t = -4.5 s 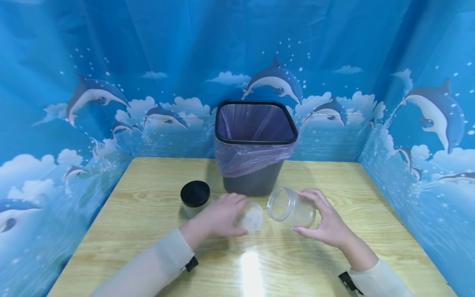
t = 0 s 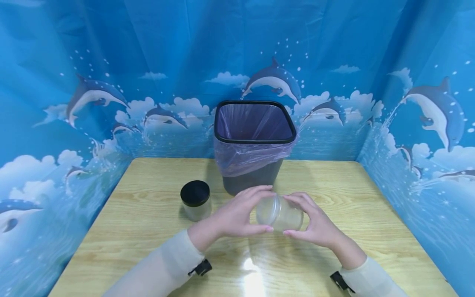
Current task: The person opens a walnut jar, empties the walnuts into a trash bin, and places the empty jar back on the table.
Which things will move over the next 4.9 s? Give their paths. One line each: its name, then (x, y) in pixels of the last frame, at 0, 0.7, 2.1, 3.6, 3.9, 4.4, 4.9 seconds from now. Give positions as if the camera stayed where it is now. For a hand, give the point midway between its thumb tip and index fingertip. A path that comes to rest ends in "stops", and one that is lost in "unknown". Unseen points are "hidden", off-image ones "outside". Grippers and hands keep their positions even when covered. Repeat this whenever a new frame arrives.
left hand: (273, 211) (266, 205) (265, 204) (266, 206) (265, 205) (268, 209) (268, 208)

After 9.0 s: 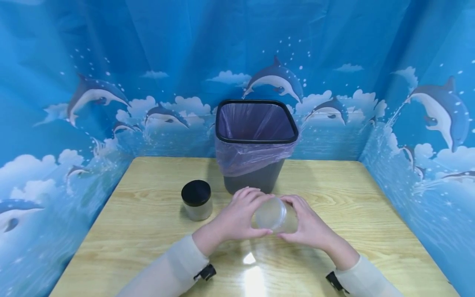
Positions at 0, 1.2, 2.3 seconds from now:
clear plastic jar: (284, 217) (297, 205) (306, 199)
translucent round jar lid: (270, 214) (290, 200) (304, 191)
left hand: (272, 214) (259, 206) (244, 199)
right hand: (279, 218) (297, 205) (309, 197)

